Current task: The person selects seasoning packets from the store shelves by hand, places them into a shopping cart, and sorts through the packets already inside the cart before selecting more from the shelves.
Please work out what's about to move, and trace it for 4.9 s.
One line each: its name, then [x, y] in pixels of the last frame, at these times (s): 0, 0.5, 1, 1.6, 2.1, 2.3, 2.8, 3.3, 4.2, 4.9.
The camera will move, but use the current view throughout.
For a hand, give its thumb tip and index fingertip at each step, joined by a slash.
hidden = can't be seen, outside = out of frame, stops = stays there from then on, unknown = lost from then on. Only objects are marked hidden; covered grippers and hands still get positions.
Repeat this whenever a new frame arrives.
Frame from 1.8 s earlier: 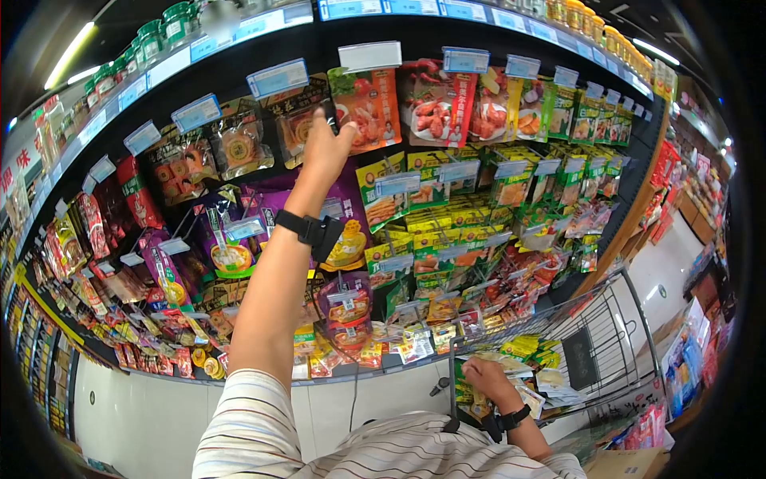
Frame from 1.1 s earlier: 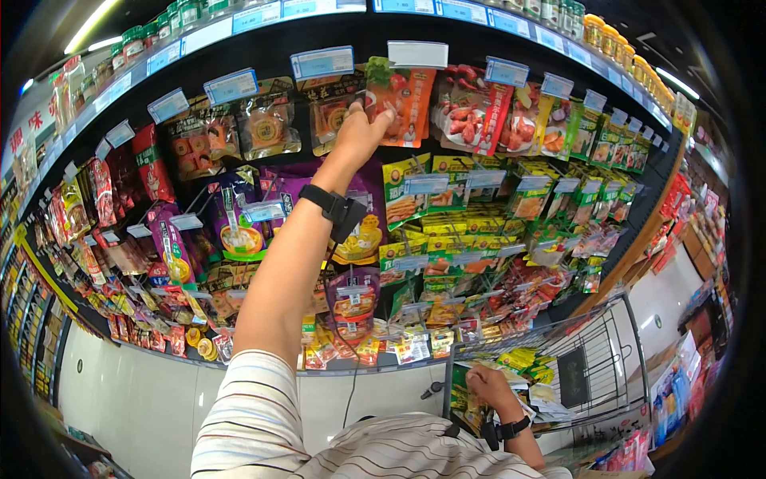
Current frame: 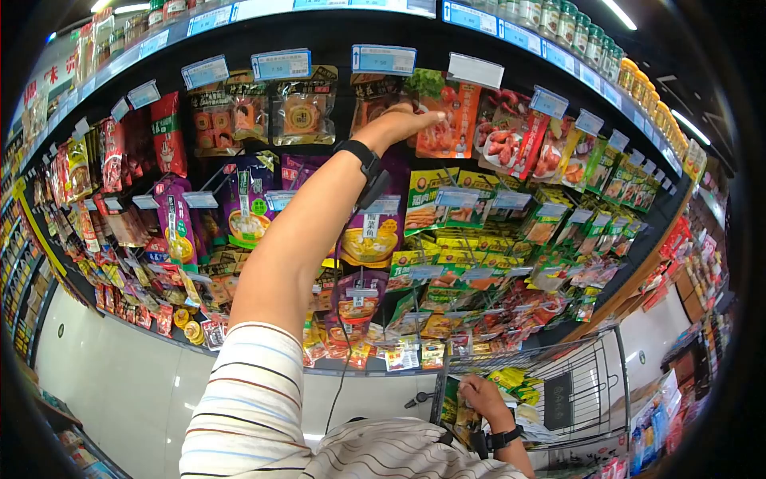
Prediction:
left hand: [443, 118]/[415, 114] [398, 83]/[398, 86] [406, 84]/[400, 72] [404, 89]/[406, 74] [408, 91]/[411, 76] [406, 88]/[409, 73] [410, 86]/[413, 78] [412, 76]/[418, 80] [410, 82]/[406, 89] [409, 90]/[409, 91]
right hand: [463, 387]/[463, 388] [464, 382]/[465, 381] [467, 373]/[469, 373] [479, 379]/[478, 379] [477, 387]/[476, 388] [475, 385]/[473, 384] [468, 383]/[468, 382] [471, 372]/[470, 373] [474, 215]/[471, 214] [454, 239]/[447, 229]

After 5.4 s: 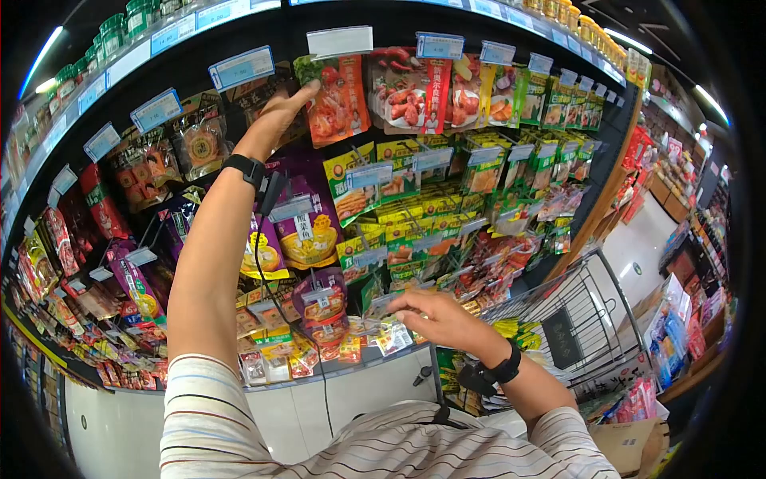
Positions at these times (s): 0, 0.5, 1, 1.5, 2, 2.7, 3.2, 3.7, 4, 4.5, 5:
left hand: [315, 82]/[305, 88] [320, 85]/[317, 92] [334, 104]/[314, 116] [349, 113]/[320, 105] [337, 88]/[322, 95] [332, 80]/[333, 83] [324, 74]/[325, 76] [321, 69]/[326, 73] [322, 69]/[327, 77] [323, 65]/[331, 72] [329, 67]/[337, 73]
right hand: [402, 318]/[394, 308] [416, 331]/[406, 324] [414, 301]/[405, 295] [383, 186]/[377, 183] [377, 172]/[372, 174] [404, 190]/[397, 191] [419, 202]/[413, 204] [421, 205]/[413, 211] [428, 208]/[420, 212] [444, 217]/[434, 222] [459, 230]/[448, 235]

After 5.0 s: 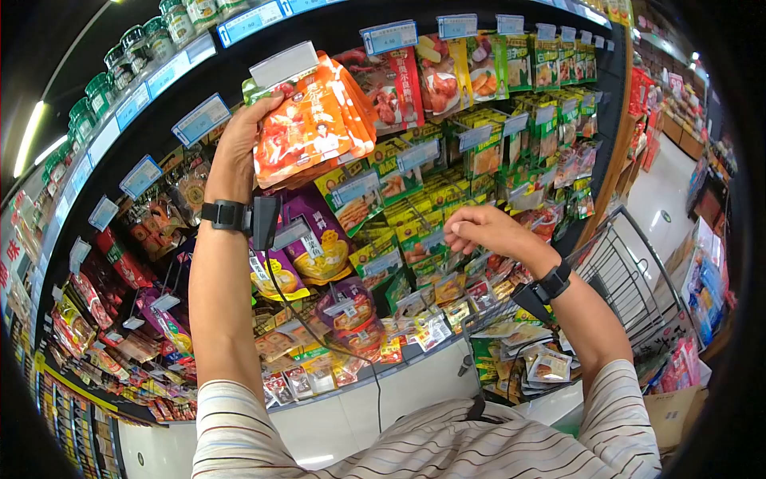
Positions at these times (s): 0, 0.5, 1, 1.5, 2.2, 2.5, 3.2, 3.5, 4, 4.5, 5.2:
stack of orange seasoning packets: [311, 122] [315, 118] [313, 122] [340, 144] [528, 341] [558, 349] [622, 329] [633, 329] [633, 333] [637, 326] [633, 318]
left hand: [280, 95]/[292, 97] [281, 94]/[292, 95] [277, 96]/[290, 94] [313, 111]/[321, 110] [520, 321]/[522, 314] [562, 335]/[566, 329] [592, 298]/[591, 293] [584, 318]/[587, 315] [576, 324]/[577, 324] [569, 320]/[568, 319] [568, 326]/[567, 323]
right hand: [456, 225]/[448, 232] [453, 238]/[445, 244] [467, 246]/[458, 252] [474, 253]/[465, 262] [558, 319]/[541, 312] [573, 341]/[567, 333] [628, 340]/[629, 335] [641, 346]/[642, 336] [645, 346]/[645, 335] [648, 338]/[647, 326] [643, 329]/[643, 319]

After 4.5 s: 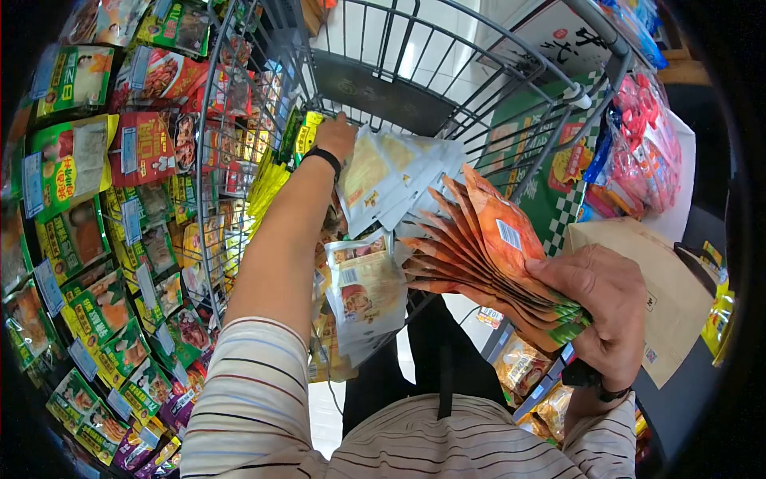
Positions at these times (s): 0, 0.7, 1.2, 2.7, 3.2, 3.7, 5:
stack of orange seasoning packets: [493, 257] [473, 237] [469, 235] [447, 229] [435, 220] [353, 165] [365, 154]
bunch of pale blue-white packets: [395, 176] [386, 177] [386, 179] [395, 164] [379, 162] [417, 214] [417, 214]
bunch of yellow-green packets: [305, 133] [306, 135] [309, 134] [301, 139] [295, 138] [284, 137] [286, 141]
left hand: [349, 137]/[349, 132] [355, 146]/[353, 137] [355, 152]/[362, 135] [354, 152]/[342, 151] [330, 164]/[324, 162] [312, 157]/[313, 148] [330, 179]/[322, 158]
right hand: [551, 314]/[543, 264] [526, 287]/[517, 241] [519, 279]/[503, 240] [491, 271]/[481, 249] [485, 259]/[465, 237] [374, 184]/[364, 178] [392, 144]/[389, 146]

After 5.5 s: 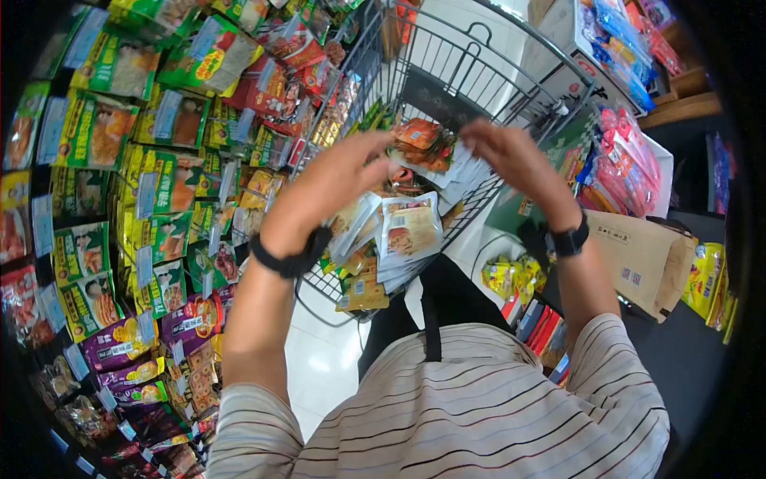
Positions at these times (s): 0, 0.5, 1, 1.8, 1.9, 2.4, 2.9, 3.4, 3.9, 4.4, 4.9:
stack of red and white seasoning packets: [26, 305] [26, 305] [26, 305] [26, 305] [26, 305] [26, 305] [26, 305] [26, 305] [13, 297] [13, 277] hidden
left hand: [395, 169]/[389, 140] [278, 349]/[271, 324] [230, 381]/[227, 358] unknown
right hand: [470, 143]/[465, 136] [321, 310]/[320, 298] [246, 373]/[246, 357] [211, 397]/[210, 381] [217, 400]/[217, 384] [234, 395]/[234, 378] [244, 383]/[245, 364] [233, 385]/[237, 366] [170, 403]/[170, 386] [82, 397]/[82, 380] unknown

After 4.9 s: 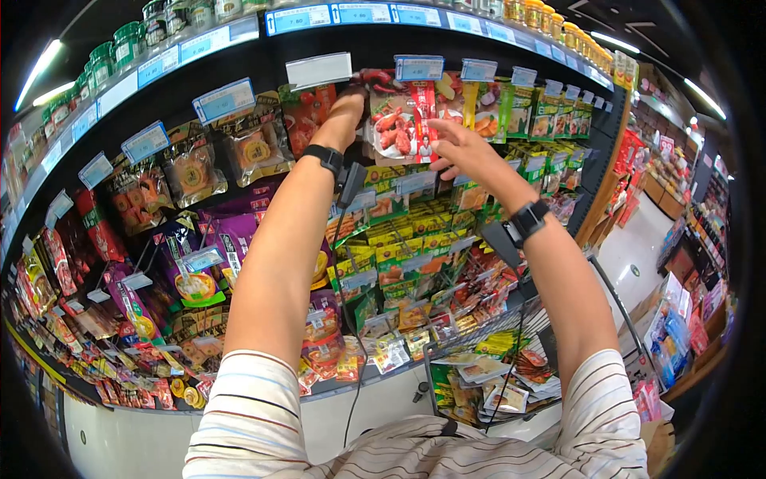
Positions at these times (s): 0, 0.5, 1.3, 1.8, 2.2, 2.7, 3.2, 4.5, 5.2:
stack of red and white seasoning packets: [400, 117] [409, 115] [401, 120] [415, 118] [417, 119] [420, 119] [429, 131] [508, 399] [557, 343]
left hand: [365, 99]/[365, 98] [402, 94]/[391, 111] [385, 90]/[386, 91] [390, 85]/[394, 89] [390, 83]/[391, 85] [390, 80]/[399, 86] [390, 93]/[401, 100] [511, 385]/[510, 378] [559, 333]/[557, 330]
right hand: [434, 143]/[430, 124] [413, 147]/[409, 126] [432, 140]/[422, 137] [453, 136]/[439, 136] [473, 103]/[458, 109] [444, 82]/[422, 97] [446, 97]/[433, 96] [521, 386]/[522, 387] [586, 387]/[583, 383]

